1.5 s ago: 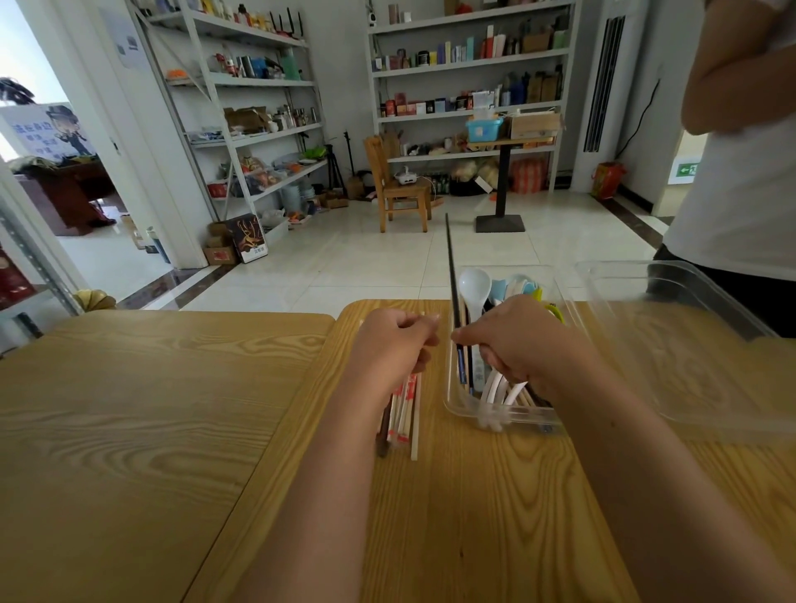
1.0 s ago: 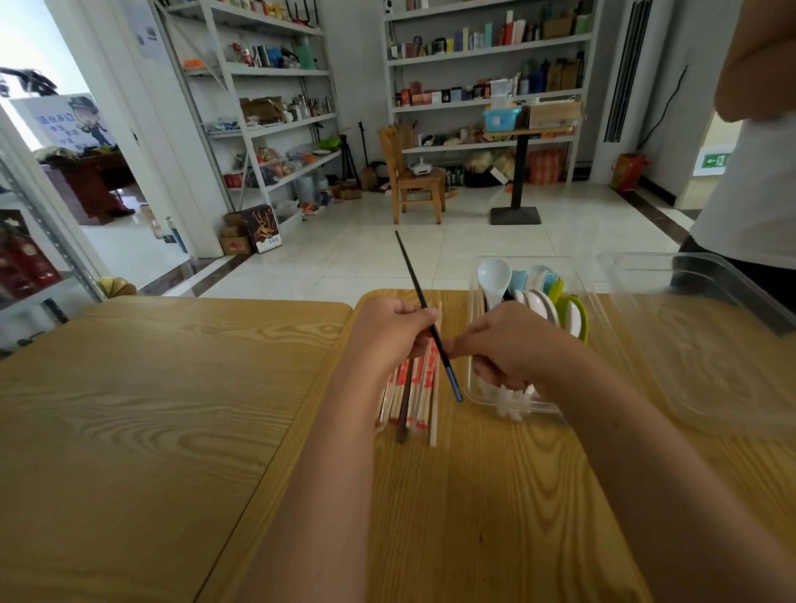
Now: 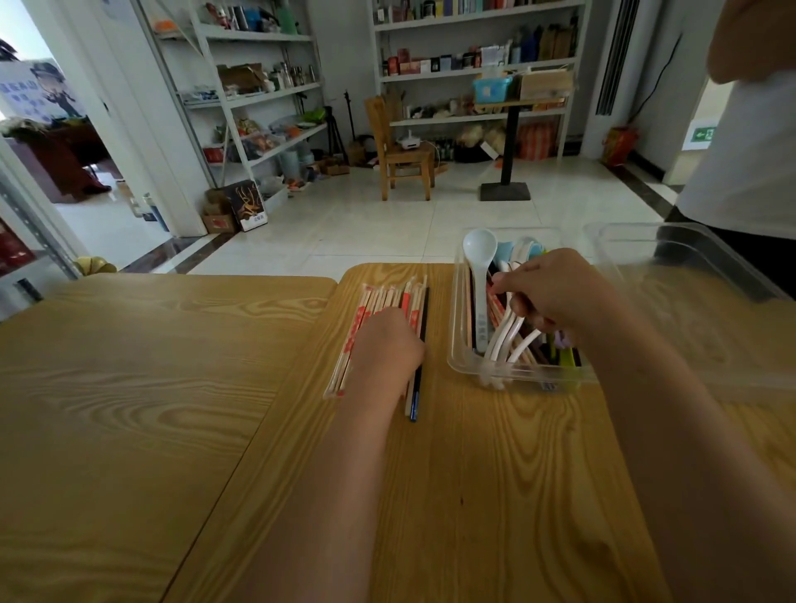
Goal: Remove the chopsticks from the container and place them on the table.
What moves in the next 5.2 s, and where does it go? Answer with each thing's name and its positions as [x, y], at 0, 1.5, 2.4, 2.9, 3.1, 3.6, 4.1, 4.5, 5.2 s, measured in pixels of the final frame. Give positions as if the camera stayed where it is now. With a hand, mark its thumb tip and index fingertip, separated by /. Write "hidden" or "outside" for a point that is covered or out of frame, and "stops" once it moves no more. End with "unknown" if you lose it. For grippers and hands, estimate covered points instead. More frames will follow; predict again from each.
light wooden chopstick: hidden [479, 288] [378, 304] hidden hidden hidden hidden hidden hidden
white plastic soup spoon: [500, 338] [500, 338] [500, 338] [500, 338] [500, 338] [517, 285] [517, 284] [502, 275] [472, 274]
left hand: [417, 341]/[411, 343] [449, 283]/[449, 295] [385, 321]/[377, 337] [387, 313]/[385, 322] [435, 297]/[433, 302] [518, 320]/[501, 315] [487, 301]/[476, 290] [485, 290]/[478, 276] [474, 297]/[456, 277]
right hand: [499, 282]/[502, 300] [495, 308]/[502, 311] [482, 298]/[493, 318] [516, 291]/[523, 311] [544, 298]/[553, 320] [540, 320]/[537, 329] [536, 316]/[538, 322] [515, 308]/[508, 297] [497, 321]/[503, 323]

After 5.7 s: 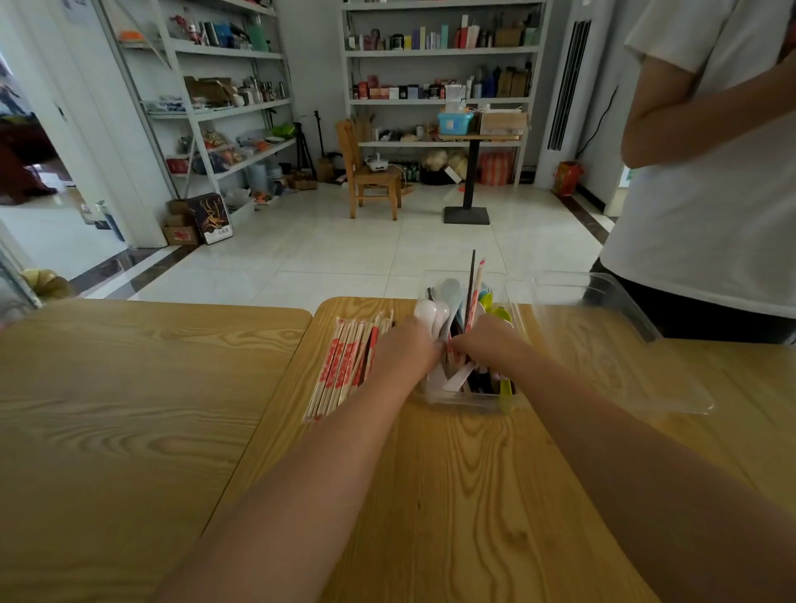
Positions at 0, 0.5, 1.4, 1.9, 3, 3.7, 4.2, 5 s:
dark brown chopstick: [469, 305] [480, 264] [355, 346] [341, 380] hidden [336, 392] [336, 392] hidden
chopstick pair in red-printed wrapper: [475, 305] [483, 278] [457, 345] [455, 341] [437, 315] [356, 368] hidden hidden
white plastic soup spoon: [428, 323] [438, 339] stops
left hand: [445, 336]/[418, 335] [438, 309]/[435, 302] [363, 347]/[355, 352] [351, 384]/[340, 388] [439, 327]/[437, 332] [359, 372]/[352, 373] [392, 339]/[387, 347] [436, 335]/[434, 336]
right hand: [453, 342]/[470, 353] [466, 305]/[471, 319] [450, 357]/[469, 359] [456, 359]/[467, 366] [440, 341]/[445, 355] [444, 331]/[447, 345] [466, 334]/[474, 335] [468, 353]/[487, 348]

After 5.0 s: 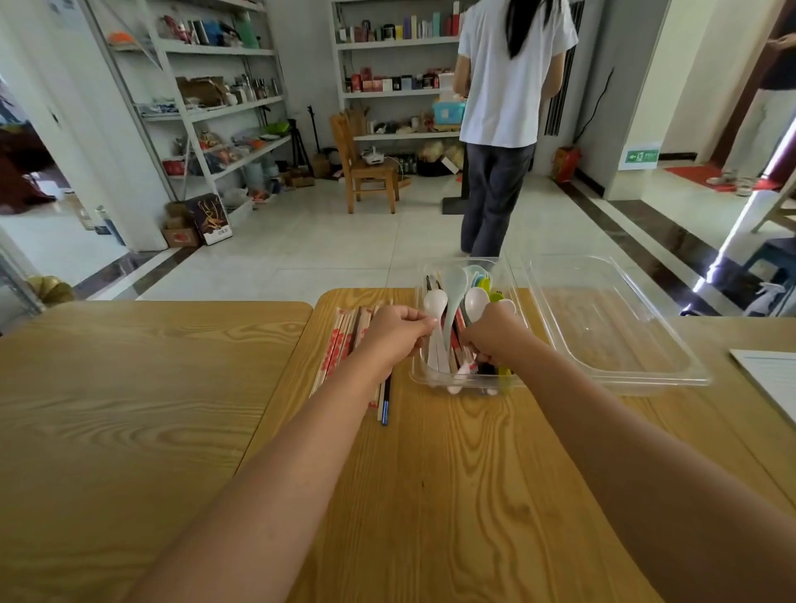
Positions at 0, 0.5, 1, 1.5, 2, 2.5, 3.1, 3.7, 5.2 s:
chopstick pair in red-printed wrapper: [461, 329] [478, 306] [419, 300] [355, 332] [361, 359] hidden hidden hidden hidden
white plastic soup spoon: [435, 323] [435, 323] [435, 323] [435, 323] [435, 323] [435, 323] [421, 329] [444, 308] [438, 326]
left hand: [433, 319]/[432, 320] [448, 317]/[445, 320] [427, 319]/[428, 323] [361, 340]/[352, 353] [362, 359]/[354, 365] [431, 329]/[422, 342] [433, 334]/[431, 346] [455, 325]/[437, 310] [448, 313]/[441, 319]
right hand: [467, 336]/[485, 330] [481, 328]/[489, 334] [439, 331]/[441, 341] [427, 329]/[427, 337] [455, 323]/[455, 335] [462, 344]/[467, 347] [462, 357]/[467, 361] [465, 345]/[474, 348] [442, 334]/[455, 353]

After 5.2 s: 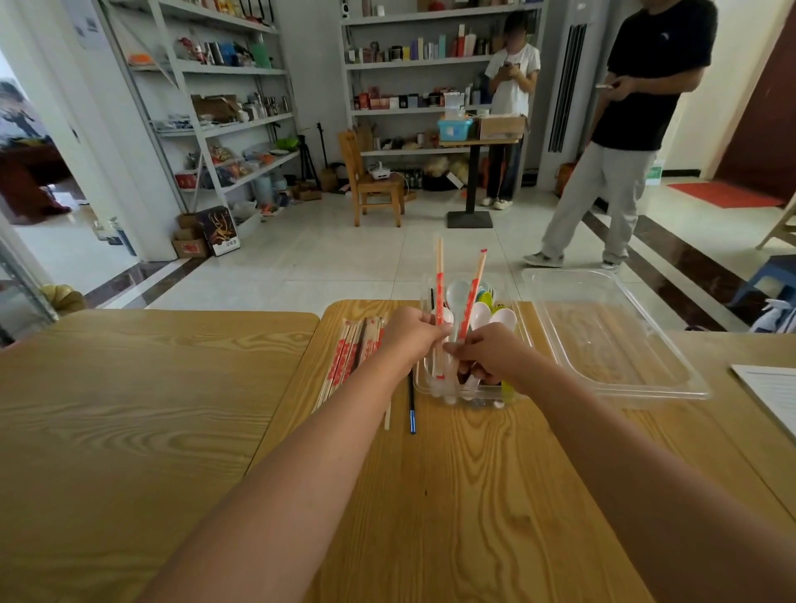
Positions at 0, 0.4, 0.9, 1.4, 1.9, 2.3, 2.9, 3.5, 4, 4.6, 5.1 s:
chopstick pair in red-printed wrapper: [439, 308] [379, 317] [369, 365] hidden hidden hidden hidden hidden hidden hidden hidden
chopstick pair in red-printed wrapper: [469, 311] [456, 331] [455, 331] [418, 303] [374, 337] [377, 364] hidden hidden hidden hidden hidden
black chopstick with blue end: hidden hidden hidden hidden hidden hidden hidden [461, 316] [458, 294] [311, 357] [317, 371]
left hand: [451, 325]/[444, 331] [383, 322]/[376, 332] [375, 370]/[363, 373] [417, 312]/[417, 318] [380, 340]/[371, 349] [372, 367]/[368, 369] [437, 326]/[425, 336] [441, 340]/[436, 352] [434, 325]/[436, 335] [318, 358]/[316, 362] [332, 360]/[329, 367]
right hand: [445, 346]/[457, 364] [456, 354]/[469, 368] [455, 356]/[467, 369] [420, 331]/[426, 344] [455, 325]/[461, 340] [481, 331]/[487, 346] [465, 362]/[466, 361] [471, 352]/[476, 359] [460, 328]/[463, 347] [416, 322]/[425, 344] [440, 322]/[444, 341]

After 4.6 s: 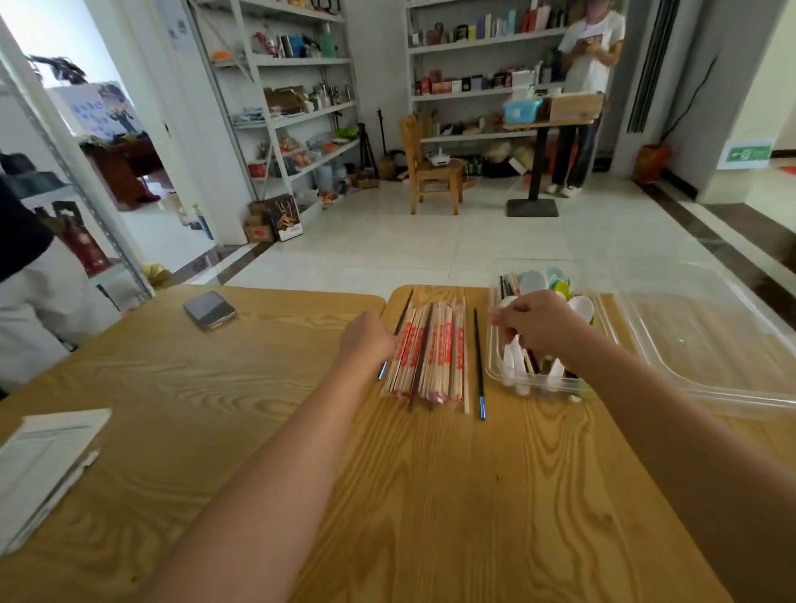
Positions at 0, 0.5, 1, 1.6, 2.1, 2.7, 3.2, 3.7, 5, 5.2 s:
black chopstick with blue end: [397, 333] [400, 348] [427, 353] [433, 328] stops
black chopstick with blue end: hidden hidden hidden hidden hidden [549, 332] [586, 302] [523, 301] [448, 369] [448, 369]
left hand: [388, 338]/[386, 342] [400, 342]/[396, 348] [422, 343]/[417, 358] [487, 360]/[434, 321] [483, 365]/[440, 321] [491, 322]/[475, 305] [521, 315]/[520, 315] [518, 313]/[515, 316] [474, 321]/[465, 332] [503, 321]/[495, 334]
right hand: [492, 308]/[501, 330] [516, 309]/[520, 329] [557, 311]/[556, 330] [542, 347]/[541, 350] [536, 359]/[537, 363] [538, 347]/[552, 353] [568, 342]/[578, 351] [514, 337]/[525, 354] [550, 336]/[565, 342] [547, 347]/[556, 349]

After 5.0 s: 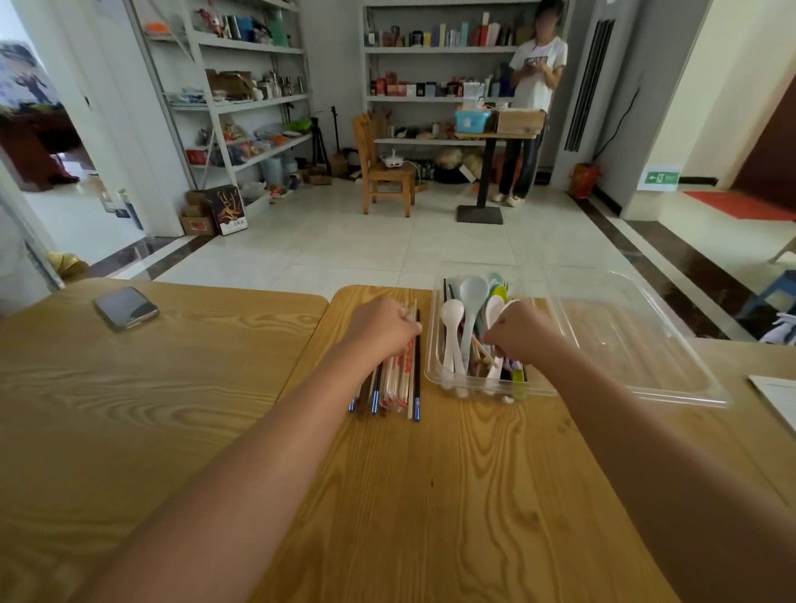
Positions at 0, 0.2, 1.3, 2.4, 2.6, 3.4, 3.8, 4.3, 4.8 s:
light wooden chopstick: hidden hidden [414, 311] [367, 359] [367, 359] hidden hidden hidden hidden
chopstick pair in red-printed wrapper: hidden hidden hidden hidden hidden [480, 342] [540, 352] [397, 315] [376, 354]
left hand: [415, 323]/[407, 334] [443, 324]/[435, 337] [419, 316]/[418, 325] [382, 354]/[370, 363] [381, 350]/[373, 357] [414, 334]/[409, 341] [419, 331]/[417, 336] [404, 314]/[404, 328] [386, 350]/[372, 359]
right hand: [487, 339]/[501, 344] [485, 350]/[493, 351] [439, 330]/[457, 355] [487, 344]/[493, 340] [493, 335]/[493, 333] [490, 349]/[504, 358] [551, 380]/[569, 400] [415, 357]/[426, 377] [488, 349]/[493, 369]

